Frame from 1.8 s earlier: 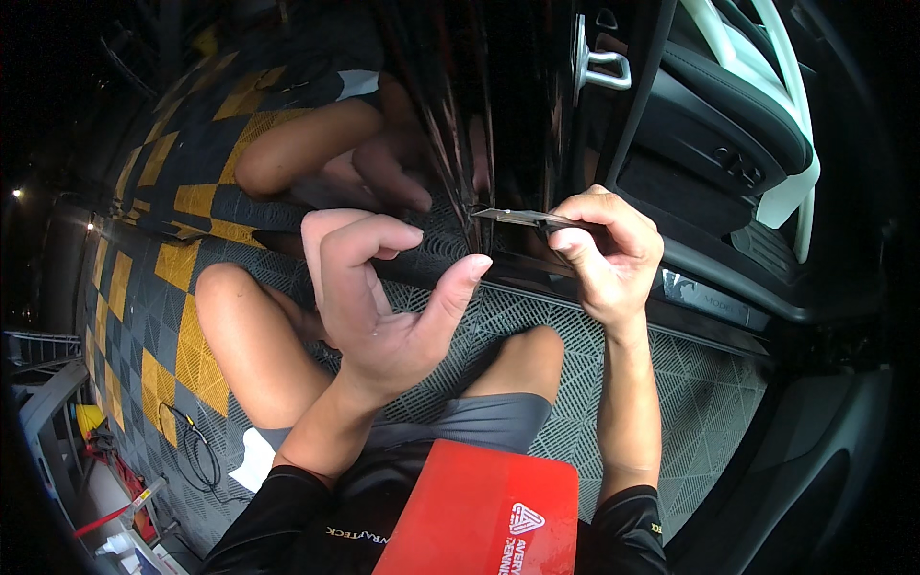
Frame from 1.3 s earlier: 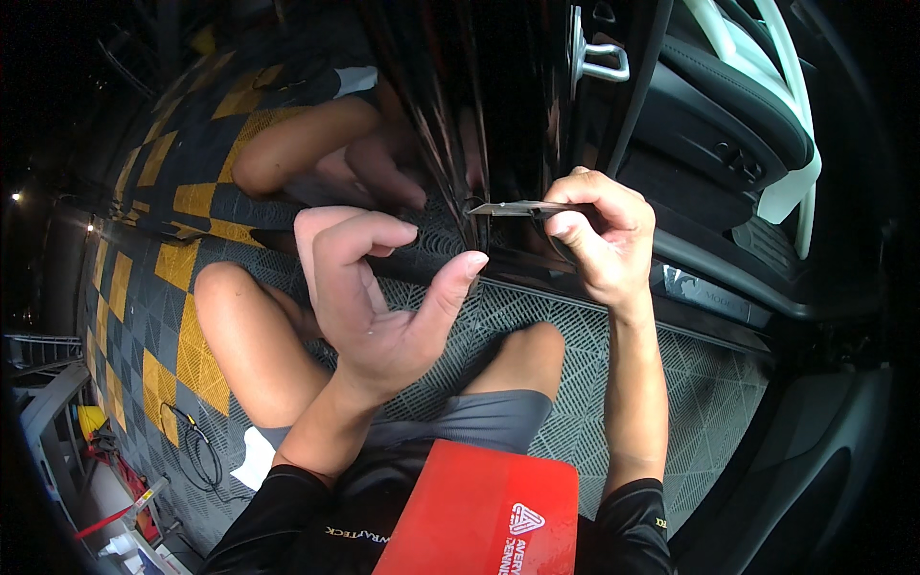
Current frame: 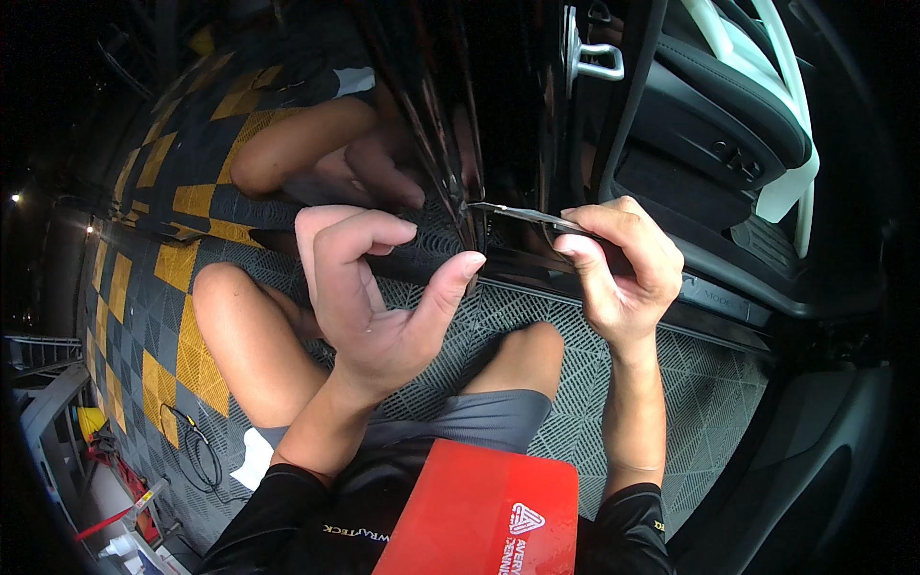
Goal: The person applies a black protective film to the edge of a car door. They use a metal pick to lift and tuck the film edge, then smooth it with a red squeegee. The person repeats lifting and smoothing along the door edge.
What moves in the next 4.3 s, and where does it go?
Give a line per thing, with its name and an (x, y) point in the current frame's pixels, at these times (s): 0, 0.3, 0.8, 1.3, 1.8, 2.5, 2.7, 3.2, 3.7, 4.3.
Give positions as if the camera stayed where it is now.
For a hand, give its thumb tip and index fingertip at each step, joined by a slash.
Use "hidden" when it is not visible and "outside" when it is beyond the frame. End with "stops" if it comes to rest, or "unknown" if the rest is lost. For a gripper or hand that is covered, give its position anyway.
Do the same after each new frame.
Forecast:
slim metal utility knife: (552, 221) (551, 215) (549, 208) (546, 199) (548, 204) (564, 212) (569, 211) (568, 218) (563, 215) (560, 212)
right hand: (553, 233)/(566, 215) (551, 229)/(560, 210) (549, 222)/(558, 202) (546, 211)/(549, 192) (551, 216)/(558, 199) (570, 222)/(582, 204) (573, 222)/(585, 204) (569, 228)/(585, 211) (565, 225)/(580, 206) (566, 222)/(577, 201)

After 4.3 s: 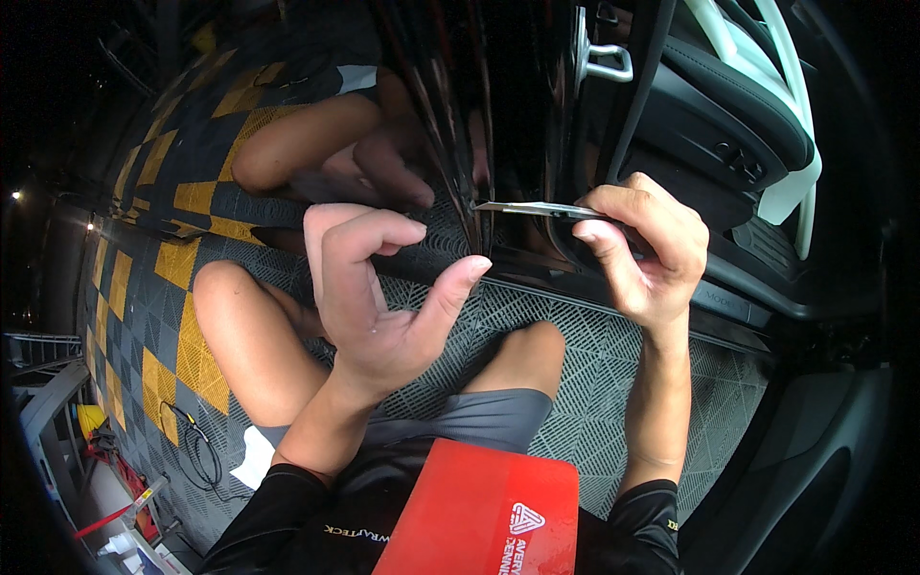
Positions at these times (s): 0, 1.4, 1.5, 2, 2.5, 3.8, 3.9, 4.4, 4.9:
slim metal utility knife: (566, 211) (554, 189) (554, 187) (551, 186) (548, 188) (565, 177) (568, 183) (580, 192) (583, 201)
right hand: (573, 222)/(584, 201) (556, 202)/(560, 183) (557, 199)/(559, 180) (556, 194)/(559, 177) (554, 200)/(562, 171) (573, 189)/(580, 164) (577, 198)/(588, 167) (591, 204)/(602, 176) (602, 208)/(612, 189)

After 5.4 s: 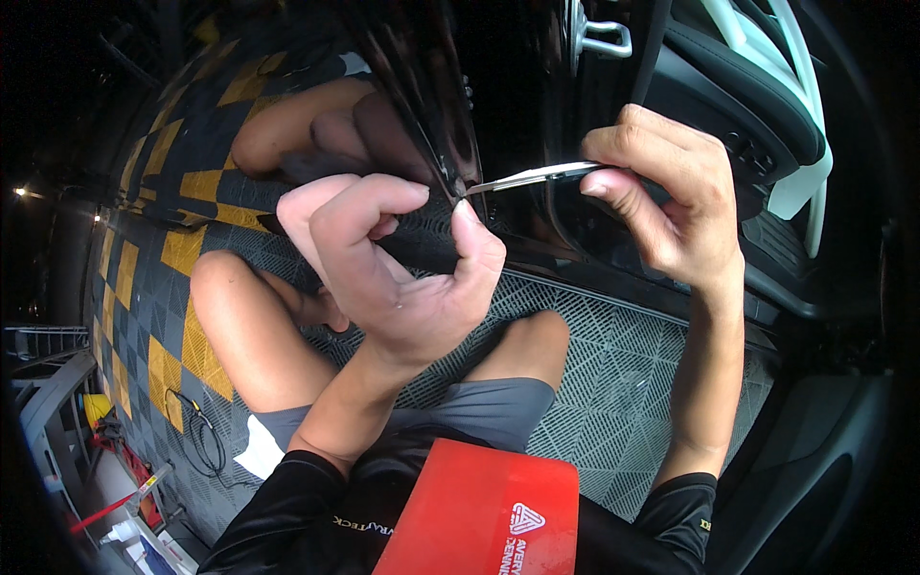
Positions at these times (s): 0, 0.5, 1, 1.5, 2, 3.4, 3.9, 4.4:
slim metal utility knife: (569, 171) (577, 171) (683, 252) (645, 316) (616, 342) (370, 336) (300, 333) (319, 345)
left hand: (461, 209)/(411, 189) (458, 204)/(407, 186) (437, 193)/(392, 198) (427, 182)/(374, 198) (418, 194)/(331, 184) (393, 359)/(441, 312) (254, 335)/(339, 312) (278, 369)/(373, 289)
right hand: (582, 179)/(590, 159) (597, 184)/(606, 162) (684, 260)/(689, 235) (636, 321)/(635, 305) (604, 349)/(602, 334) (409, 381)/(406, 339) (430, 159)/(455, 147) (508, 256)/(532, 219)

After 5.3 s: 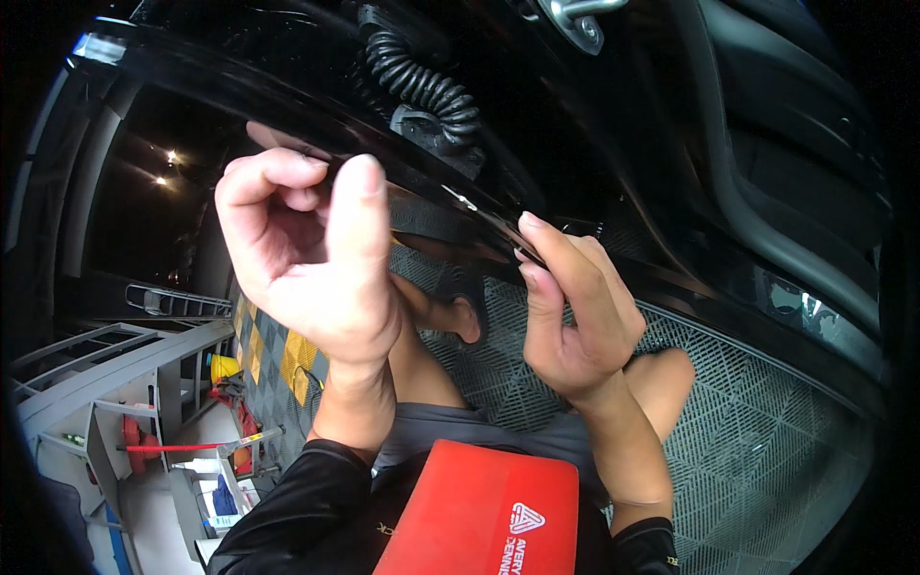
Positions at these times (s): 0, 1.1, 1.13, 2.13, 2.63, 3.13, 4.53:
slim metal utility knife: (509, 234) (497, 237) (498, 237) (517, 253) (530, 259) (544, 259) (583, 251)
left hand: (372, 170)/(300, 163) (359, 183)/(302, 170) (359, 182)/(302, 169) (339, 189)/(293, 163) (327, 189)/(289, 164) (300, 187)/(277, 151) (385, 180)/(325, 163)
right hand: (529, 257)/(528, 219) (526, 265)/(519, 219) (526, 265)/(520, 219) (540, 274)/(537, 235) (552, 281)/(553, 247) (560, 283)/(559, 250) (582, 284)/(582, 251)

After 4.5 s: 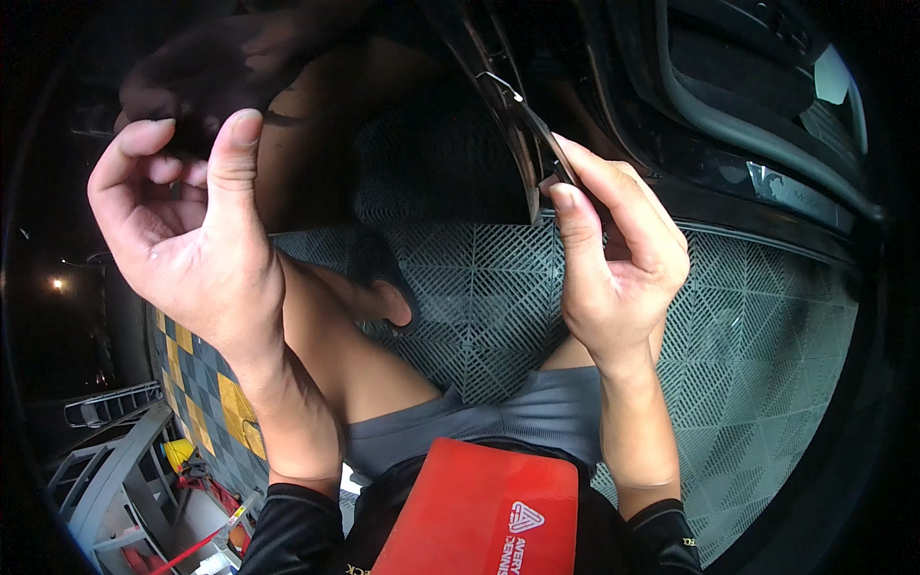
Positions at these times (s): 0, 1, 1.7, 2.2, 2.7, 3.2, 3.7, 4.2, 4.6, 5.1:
slim metal utility knife: (549, 144) (584, 91) (568, 23) (609, 21) outside outside (650, 30) (690, 69) (595, 152) (594, 130)
thin strip of film: hidden (452, 30) (450, 14) outside outside outside outside (524, 73) (499, 105) (514, 97)
left hand: (254, 122)/(169, 122) (285, 129)/(210, 145) (289, 119)/(218, 139) (285, 117)/(220, 134) (284, 119)/(222, 138) (293, 120)/(228, 131) (290, 120)/(228, 133) (275, 127)/(212, 141) (264, 135)/(199, 136) (458, 114)/(407, 75)
right hand: (556, 188)/(551, 141) (469, 46)/outside (488, 15)/(489, 22) (488, 6)/(486, 3) (508, 3)/outside (465, 10)/outside outside (565, 30)/(569, 13) (525, 97)/(546, 92) (542, 84)/(558, 91)

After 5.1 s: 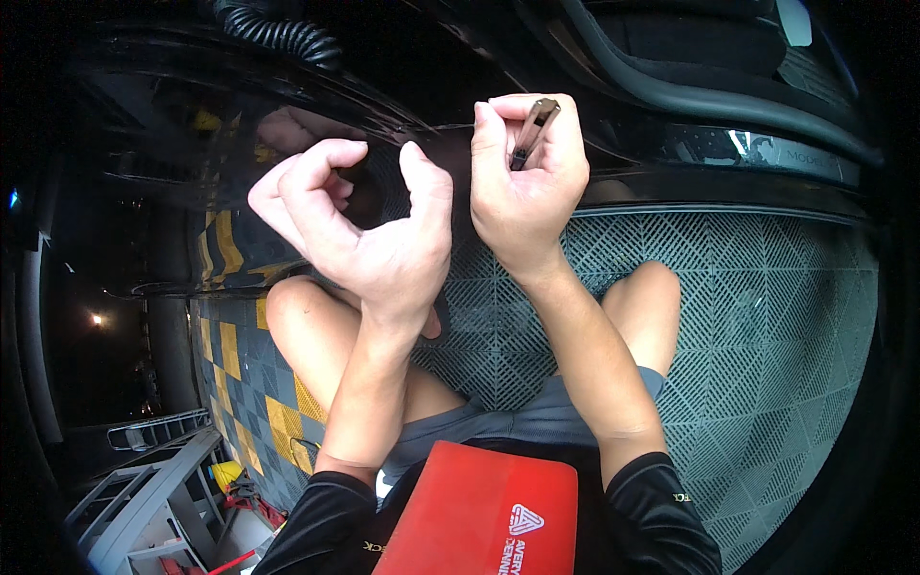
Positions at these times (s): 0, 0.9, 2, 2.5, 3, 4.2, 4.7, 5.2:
slim metal utility knife: (530, 137) (582, 278) (518, 263) (514, 269) hidden hidden hidden hidden
left hand: (412, 151)/(358, 136) (389, 119)/(354, 136) (305, 227)/(357, 151) (193, 241)/(174, 229) (102, 216)/(61, 208) unknown
right hand: (480, 109)/(491, 112) (563, 257)/(571, 256) (510, 274)/(518, 282) (508, 281)/(513, 285) (526, 272)/(525, 269) unknown

